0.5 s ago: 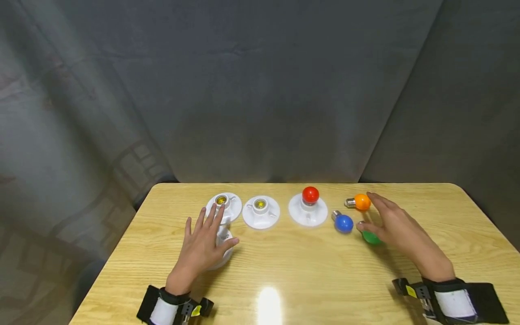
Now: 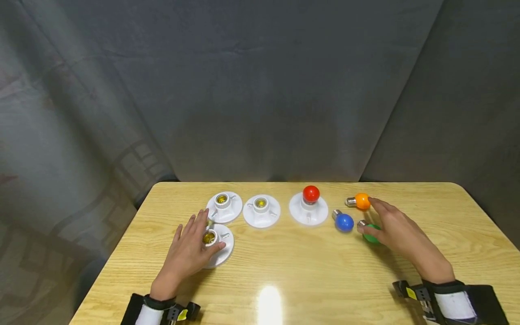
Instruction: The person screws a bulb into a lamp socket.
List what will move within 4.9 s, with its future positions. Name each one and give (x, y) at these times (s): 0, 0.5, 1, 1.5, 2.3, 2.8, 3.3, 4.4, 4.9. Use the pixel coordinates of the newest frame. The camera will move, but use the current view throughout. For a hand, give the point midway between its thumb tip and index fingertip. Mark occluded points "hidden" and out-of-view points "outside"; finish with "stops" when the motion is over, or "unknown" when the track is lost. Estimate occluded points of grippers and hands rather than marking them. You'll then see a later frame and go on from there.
white lamp socket: (214, 245) (214, 245) (212, 244) (213, 244) (213, 244) (213, 244) (215, 245) (228, 248) (238, 251)
green light bulb: (371, 234) (371, 234) (371, 234) (370, 229) (373, 229) (373, 229) (376, 227) (375, 220) (374, 217)
left hand: (217, 229) (213, 237) (213, 240) (214, 240) (214, 240) (214, 240) (216, 241) (231, 245) (244, 249)
right hand: (370, 217) (368, 219) (366, 231) (368, 230) (375, 234) (377, 234) (380, 232) (377, 222) (377, 221)

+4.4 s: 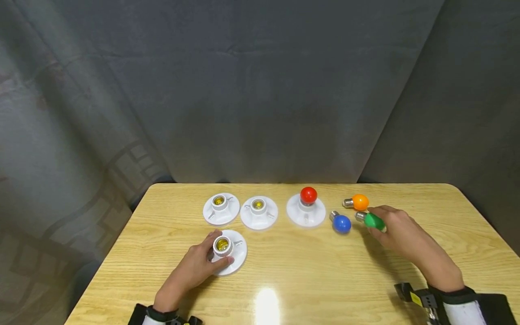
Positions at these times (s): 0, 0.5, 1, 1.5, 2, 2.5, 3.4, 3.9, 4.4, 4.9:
white lamp socket: (225, 250) (235, 253) (251, 252) (259, 253) (267, 253) (276, 254) (286, 257) (291, 257) (295, 258) (296, 257)
green light bulb: (373, 221) (371, 218) (368, 218) (363, 217) (351, 215) (342, 215) (326, 216) (320, 218) (312, 220) (307, 224)
left hand: (228, 247) (241, 251) (255, 250) unknown
right hand: (374, 223) (374, 221) (370, 223) (363, 221) (352, 218) (344, 219) (328, 219) (320, 220) (311, 224) (307, 229)

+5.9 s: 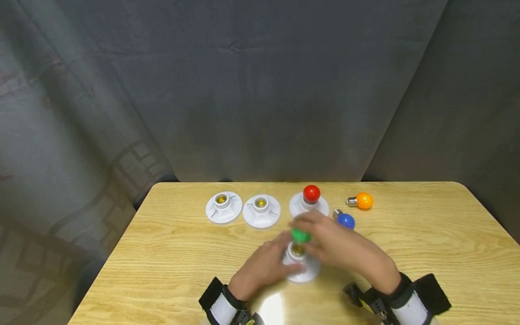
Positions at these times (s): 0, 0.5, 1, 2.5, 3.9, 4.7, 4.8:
right hand: (298, 241) (295, 249) stops

